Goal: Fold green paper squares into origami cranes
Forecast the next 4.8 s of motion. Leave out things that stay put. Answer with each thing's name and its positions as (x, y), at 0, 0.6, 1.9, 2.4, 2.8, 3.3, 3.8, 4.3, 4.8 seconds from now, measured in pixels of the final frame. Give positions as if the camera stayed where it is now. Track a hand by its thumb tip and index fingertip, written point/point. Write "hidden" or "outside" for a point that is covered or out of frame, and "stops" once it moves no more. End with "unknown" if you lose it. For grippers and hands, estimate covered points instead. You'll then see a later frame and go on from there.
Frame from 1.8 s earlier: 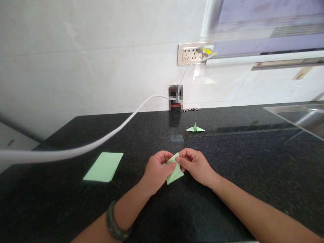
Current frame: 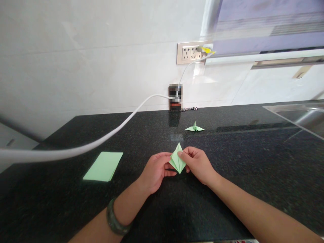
left hand: (173, 156)/(177, 157) (181, 162)/(179, 154) (179, 160)/(177, 152) (169, 152)/(176, 153) (171, 153)/(176, 158) (172, 153)/(175, 160) (175, 157)/(173, 163) stops
right hand: (179, 152)/(183, 160) (179, 152)/(184, 161) (177, 154)/(180, 152) (178, 155)/(182, 151) (177, 156)/(180, 153) (176, 157)/(180, 155) (175, 158)/(178, 157) (177, 156)/(178, 157) (177, 155)/(180, 156)

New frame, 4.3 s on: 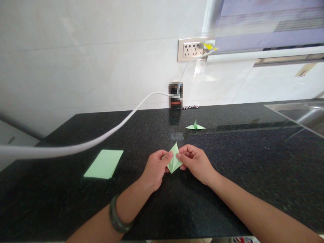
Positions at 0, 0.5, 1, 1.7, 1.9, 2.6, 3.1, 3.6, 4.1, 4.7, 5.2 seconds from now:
partly folded green origami paper: (174, 159) (176, 161) (176, 165) (175, 168) (175, 168) (175, 169) (175, 170) (176, 169) (175, 156) (168, 153) (169, 153)
left hand: (172, 152)/(171, 159) (173, 154)/(173, 161) (175, 156)/(177, 157) (176, 157)/(177, 160) (176, 157)/(177, 160) (175, 157)/(176, 161) (176, 157)/(176, 163) (177, 158)/(177, 163) (177, 157)/(175, 150) (167, 150)/(167, 147) (173, 154)/(173, 155)
right hand: (177, 155)/(178, 155) (177, 154)/(180, 154) (178, 153)/(179, 156) (180, 152)/(179, 152) (180, 152)/(179, 153) (180, 151)/(178, 154) (178, 153)/(179, 157) (183, 146)/(183, 160) (183, 148)/(182, 150) (174, 163)/(178, 168) (174, 160)/(178, 155)

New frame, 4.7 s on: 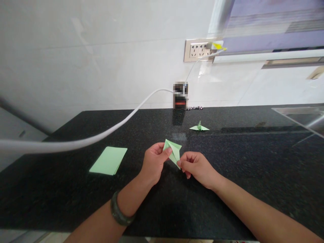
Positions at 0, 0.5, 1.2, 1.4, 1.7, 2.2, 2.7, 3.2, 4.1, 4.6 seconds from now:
partly folded green origami paper: (173, 152) (174, 153) (182, 165) (182, 166) (181, 163) (190, 147) (185, 153) (179, 148) (178, 152) (177, 151)
left hand: (172, 149)/(172, 147) (177, 154)/(177, 155) (186, 169)/(186, 169) (186, 170)/(187, 170) (186, 166)/(186, 168) (183, 161)/(181, 166) (184, 165)/(185, 164) (179, 154)/(177, 151) (180, 157)/(182, 152) (179, 155)/(181, 149)
right hand: (178, 163)/(183, 168) (178, 159)/(183, 155) (182, 155)/(184, 157) (186, 148)/(189, 159) (182, 155)/(183, 160) (194, 141)/(197, 149) (185, 148)/(189, 158) (185, 150)/(183, 153) (187, 155)/(183, 144) (187, 156)/(183, 147)

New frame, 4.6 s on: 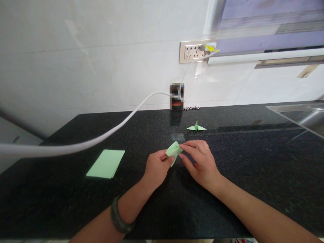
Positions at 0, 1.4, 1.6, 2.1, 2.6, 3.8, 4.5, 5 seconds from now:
partly folded green origami paper: (174, 152) (173, 149) (172, 149) (175, 151) (179, 156) (183, 158) stops
left hand: (176, 156)/(178, 149) (165, 147)/(173, 146) (165, 145)/(173, 147) (168, 147)/(175, 152) (173, 151)/(180, 151) (184, 163)/(184, 161) (174, 152)/(185, 158) (176, 153)/(184, 158)
right hand: (184, 156)/(180, 148) (180, 164)/(173, 158) (177, 170)/(171, 157) (179, 167)/(171, 156) (183, 157)/(181, 156) (180, 156)/(181, 157) (183, 151)/(182, 155) (180, 158)/(178, 154)

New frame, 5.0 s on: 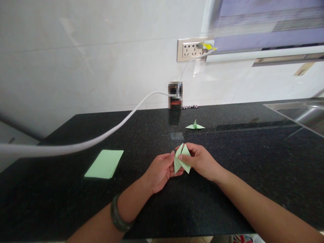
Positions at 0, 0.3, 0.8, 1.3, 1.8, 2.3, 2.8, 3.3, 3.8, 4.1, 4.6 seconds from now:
partly folded green origami paper: (182, 159) (182, 160) (182, 163) (182, 165) (177, 158) (179, 158) (173, 154) (175, 158) (176, 160) (174, 161) (176, 165)
left hand: (174, 151)/(183, 157) (175, 153)/(185, 159) (180, 156)/(186, 162) (181, 157)/(186, 164) (174, 153)/(179, 154) (177, 159)/(181, 153) (172, 152)/(177, 151) (174, 153)/(179, 154) (175, 155)/(178, 153) (175, 153)/(178, 154) (178, 158)/(179, 160)
right hand: (179, 157)/(177, 153) (179, 157)/(176, 152) (179, 153)/(175, 153) (182, 149)/(179, 153) (186, 143)/(181, 150) (181, 154)/(184, 162) (180, 149)/(178, 153) (177, 153)/(179, 156) (177, 156)/(181, 158) (177, 155)/(178, 154) (178, 154)/(178, 153)

